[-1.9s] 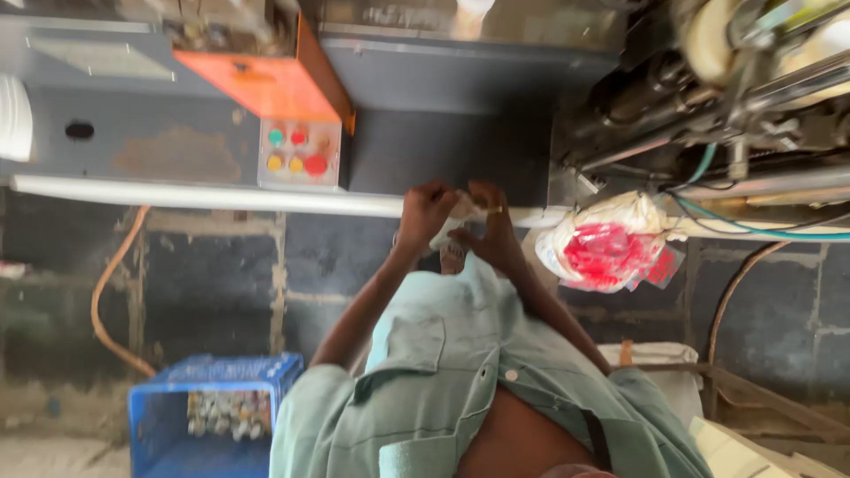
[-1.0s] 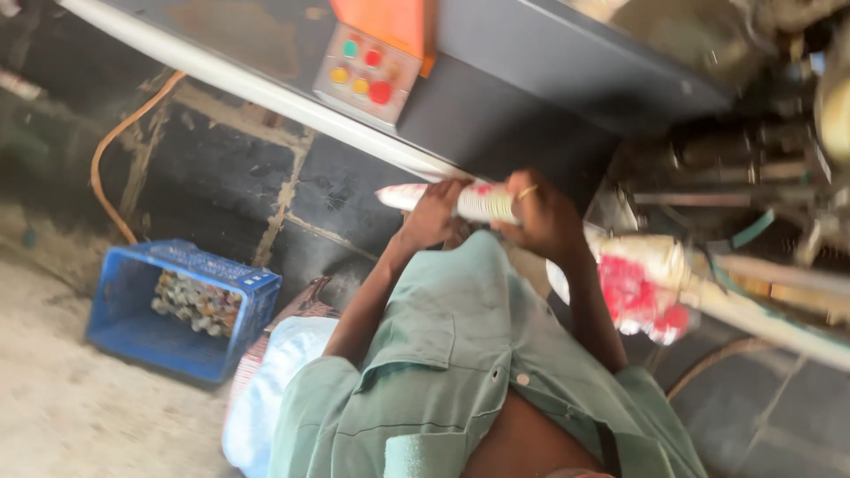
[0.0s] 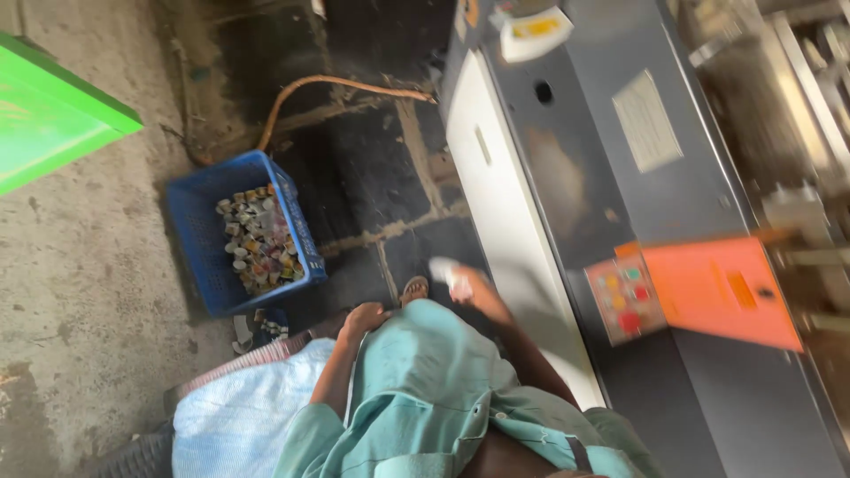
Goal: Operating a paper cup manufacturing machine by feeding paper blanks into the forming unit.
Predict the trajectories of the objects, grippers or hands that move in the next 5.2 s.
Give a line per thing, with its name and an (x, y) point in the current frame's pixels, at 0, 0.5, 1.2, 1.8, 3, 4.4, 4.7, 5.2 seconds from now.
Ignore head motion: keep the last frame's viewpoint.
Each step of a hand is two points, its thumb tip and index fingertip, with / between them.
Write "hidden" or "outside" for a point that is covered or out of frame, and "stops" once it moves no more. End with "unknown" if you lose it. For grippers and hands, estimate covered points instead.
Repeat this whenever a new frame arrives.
thick stack of paper cup blanks: hidden hidden hidden hidden outside outside outside (563, 113)
left hand: (395, 313)/(384, 311) (421, 230)/(414, 232) (387, 197)/(385, 201) (337, 10)/(336, 15) outside outside outside (606, 101)/(621, 121)
right hand: (452, 273)/(452, 281) (515, 112)/(501, 101) (494, 102)/(490, 105) (411, 78)/(412, 79) outside outside outside (530, 119)/(589, 135)

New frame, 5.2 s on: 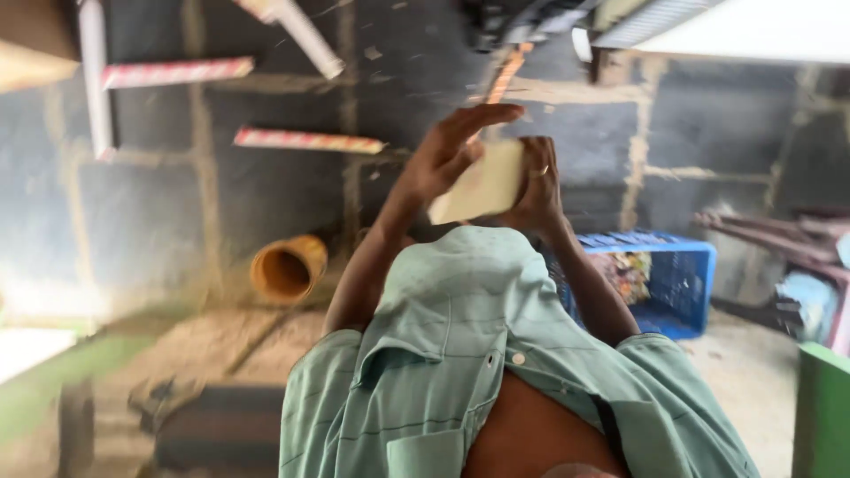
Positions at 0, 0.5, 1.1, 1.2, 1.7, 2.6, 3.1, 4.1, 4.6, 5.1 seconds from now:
thick stack of paper cup blanks: (481, 183) (654, 176) outside outside outside outside outside stops
left hand: (481, 147)/(504, 105) (590, 245)/(622, 187) (642, 88)/outside (661, 39)/outside (667, 47)/outside outside (685, 52)/(692, 2) outside outside outside
right hand: (475, 203)/(512, 139) (582, 214)/(601, 204) (660, 101)/(715, 29) (690, 62)/outside (730, 30)/outside outside (720, 45)/(728, 7) outside outside outside

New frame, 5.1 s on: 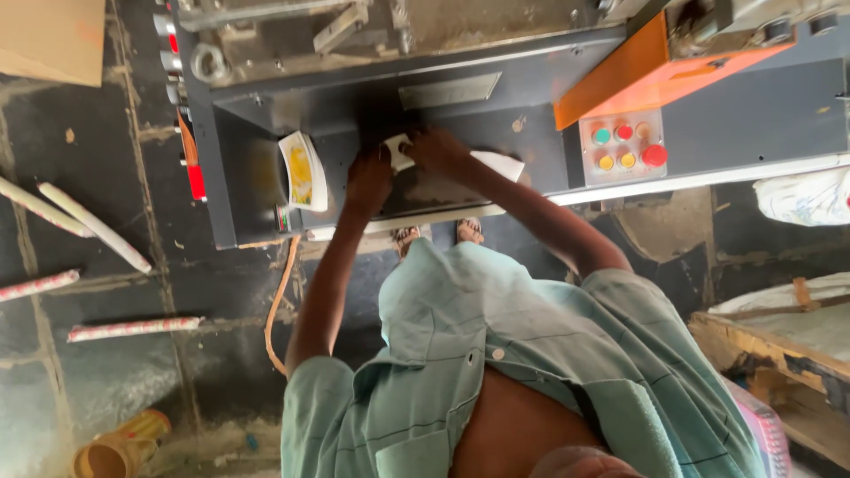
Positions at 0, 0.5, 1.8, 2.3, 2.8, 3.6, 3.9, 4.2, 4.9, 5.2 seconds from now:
thin bundle of curved paper blanks: hidden (435, 196) (445, 203) (447, 210) (447, 207) (508, 153) (505, 156) (500, 166) stops
left hand: (392, 166)/(384, 141) (438, 229)/(427, 201) (446, 228)/(408, 192) (433, 229)/(428, 198) (439, 232)/(434, 199) (490, 146)/(482, 135) (480, 151)/(487, 115) (403, 166)/(393, 149) (431, 221)/(427, 191) (434, 229)/(427, 202)
right hand: (416, 160)/(405, 145) (456, 222)/(448, 200) (478, 201)/(475, 197) (470, 220)/(462, 202) (464, 222)/(462, 204) (516, 148)/(522, 133) (511, 156)/(535, 124) (428, 166)/(418, 148) (455, 218)/(446, 195) (459, 222)/(455, 204)

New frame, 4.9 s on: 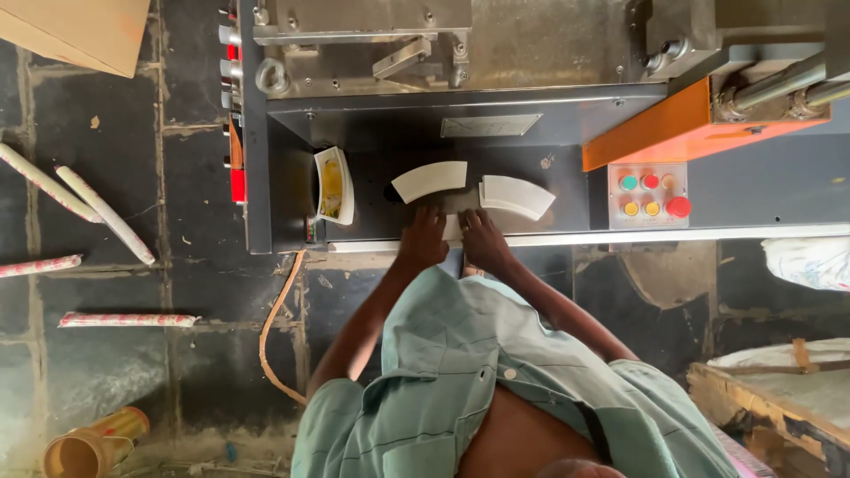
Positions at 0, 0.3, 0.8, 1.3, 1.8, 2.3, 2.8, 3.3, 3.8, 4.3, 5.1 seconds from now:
thin bundle of curved paper blanks: (452, 227) (455, 236) (492, 214) (514, 196) (515, 202) (515, 202) (515, 202) hidden hidden hidden hidden
thin bundle of curved paper blanks: hidden hidden hidden hidden hidden (453, 239) (465, 247) (536, 202) (520, 205) stops
thin bundle of curved paper blanks: hidden hidden hidden hidden hidden hidden hidden hidden hidden (467, 164) (511, 133)
left hand: (444, 244)/(443, 214) (444, 251)/(441, 224) (461, 222)/(469, 206) (494, 182)/(487, 151) (408, 195)/(404, 168) (444, 256)/(436, 227) (436, 254)/(440, 242) (516, 192)/(510, 180) (423, 206)/(421, 182) (444, 187)/(447, 151) (475, 156)/(483, 134)
right hand: (467, 243)/(461, 220) (470, 247)/(468, 229) (496, 211)/(492, 201) (527, 186)/(560, 160) (434, 191)/(424, 173) (460, 253)/(458, 234) (469, 245)/(464, 235) (530, 188)/(547, 171) (439, 199)/(425, 183) (482, 174)/(475, 156) (523, 163)/(518, 145)

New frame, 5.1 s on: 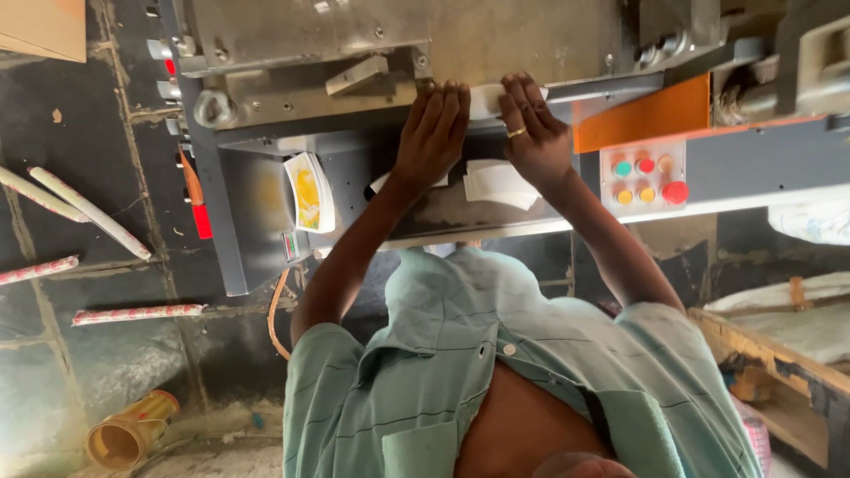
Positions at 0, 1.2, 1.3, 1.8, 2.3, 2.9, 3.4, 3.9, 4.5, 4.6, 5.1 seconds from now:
thin bundle of curved paper blanks: (486, 101) (528, 160) (527, 163) (508, 158) (513, 171) (502, 182) (502, 182) (502, 182) (502, 182) (502, 182) hidden
thin bundle of curved paper blanks: hidden hidden hidden hidden hidden (404, 155) (456, 106) (456, 107) (467, 117) (471, 135) (503, 149)
left hand: (456, 111)/(464, 85) (495, 139)/(488, 111) (495, 143)/(492, 106) (479, 165)/(491, 128) (445, 157)/(446, 134) (393, 163)/(386, 132) (438, 82)/(439, 37) (430, 101)/(438, 50) (446, 94)/(446, 72) (451, 98)/(449, 83) (502, 130)/(502, 108)
right hand: (514, 113)/(506, 93) (523, 142)/(544, 128) (522, 141)/(550, 120) (517, 164)/(507, 122) (478, 155)/(473, 130) (426, 154)/(411, 140) (498, 80)/(474, 48) (498, 79)/(498, 35) (506, 87)/(497, 66) (510, 110)/(496, 87) (517, 119)/(523, 106)

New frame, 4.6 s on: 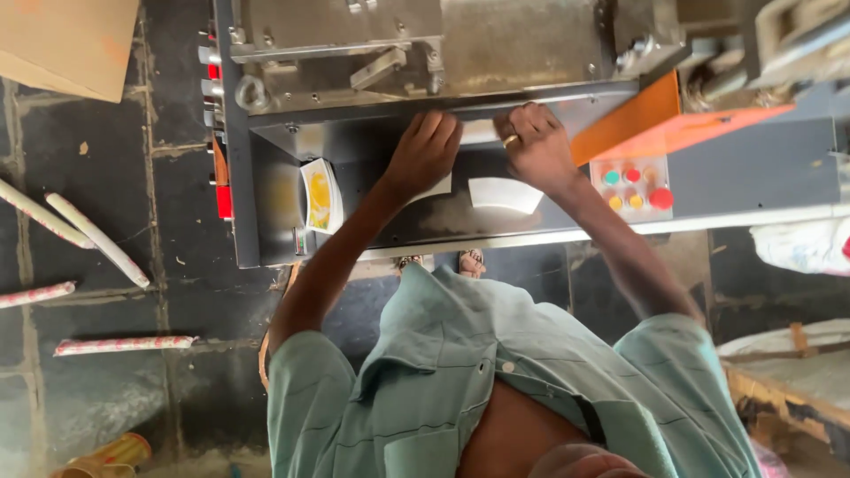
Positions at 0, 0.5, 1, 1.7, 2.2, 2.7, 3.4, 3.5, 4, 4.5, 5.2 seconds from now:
thin bundle of curved paper blanks: (478, 131) (504, 168) (485, 178) (485, 178) (485, 178) (485, 178) (485, 178) (485, 178) hidden hidden hidden
thin bundle of curved paper blanks: hidden hidden hidden (435, 123) (454, 91) (459, 113) (461, 125) (470, 136) (499, 167) (504, 180) (504, 180)
left hand: (458, 135)/(457, 122) (502, 171)/(502, 153) (402, 180)/(399, 158) (421, 144)/(415, 101) (442, 117)/(436, 72) (443, 138)/(441, 105) (437, 150)/(443, 127) (435, 169)/(442, 142) (500, 173)/(495, 160) (406, 187)/(397, 163) (420, 160)/(413, 114)
right hand: (509, 146)/(497, 124) (515, 160)/(521, 149) (446, 164)/(442, 153) (467, 134)/(461, 103) (477, 114)/(479, 69) (487, 134)/(484, 102) (482, 141)/(479, 118) (478, 150)/(496, 122) (511, 170)/(517, 150) (439, 181)/(433, 169) (462, 148)/(453, 126)

